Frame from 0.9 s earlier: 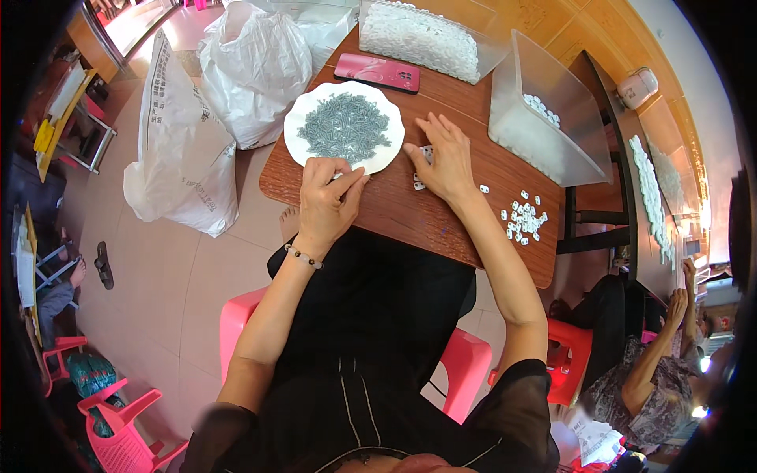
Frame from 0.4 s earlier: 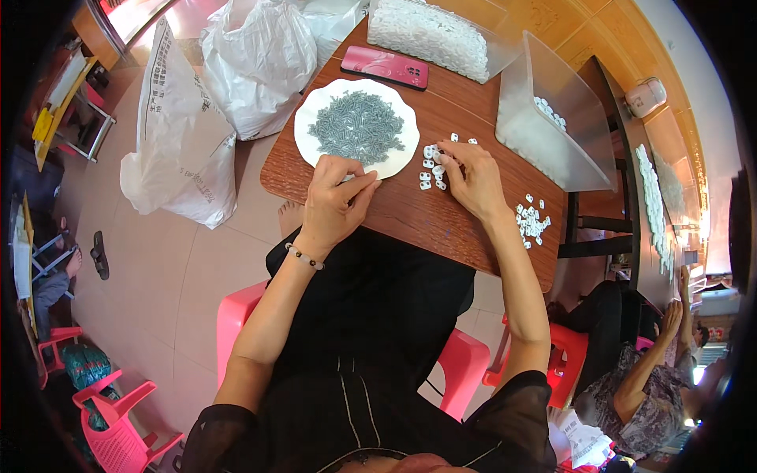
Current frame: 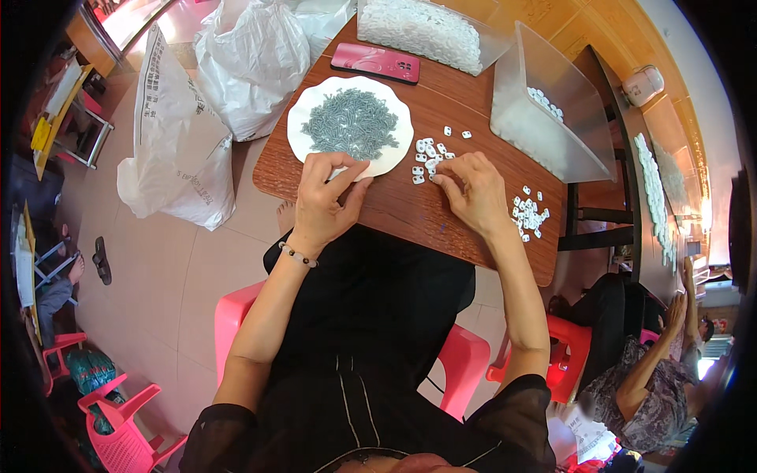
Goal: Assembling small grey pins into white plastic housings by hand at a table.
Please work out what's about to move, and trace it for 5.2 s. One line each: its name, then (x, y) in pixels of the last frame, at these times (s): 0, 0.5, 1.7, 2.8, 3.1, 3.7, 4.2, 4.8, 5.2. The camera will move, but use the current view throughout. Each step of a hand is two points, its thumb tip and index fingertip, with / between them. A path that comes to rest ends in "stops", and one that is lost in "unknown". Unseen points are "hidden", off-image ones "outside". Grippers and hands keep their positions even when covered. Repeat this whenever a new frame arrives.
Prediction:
white plastic housing: (432, 171) (434, 181) hidden (458, 220) (456, 219) (458, 219) (461, 218) (458, 225) (457, 227)
left hand: (363, 180)/(366, 168) (363, 188)/(363, 185) (432, 213)/(436, 202) (356, 126)/(353, 123) (367, 126)/(360, 124) (369, 121)/(362, 121) (380, 135)/(381, 145) (447, 226)/(441, 228) (448, 226)/(441, 229)
right hand: (442, 178)/(446, 172) (439, 182)/(446, 180) (463, 221)/(454, 224) (458, 222)/(451, 220) (457, 222)/(451, 220) (459, 221)/(453, 219) (465, 218)/(460, 212) (465, 224)/(461, 228) (465, 226)/(462, 230)

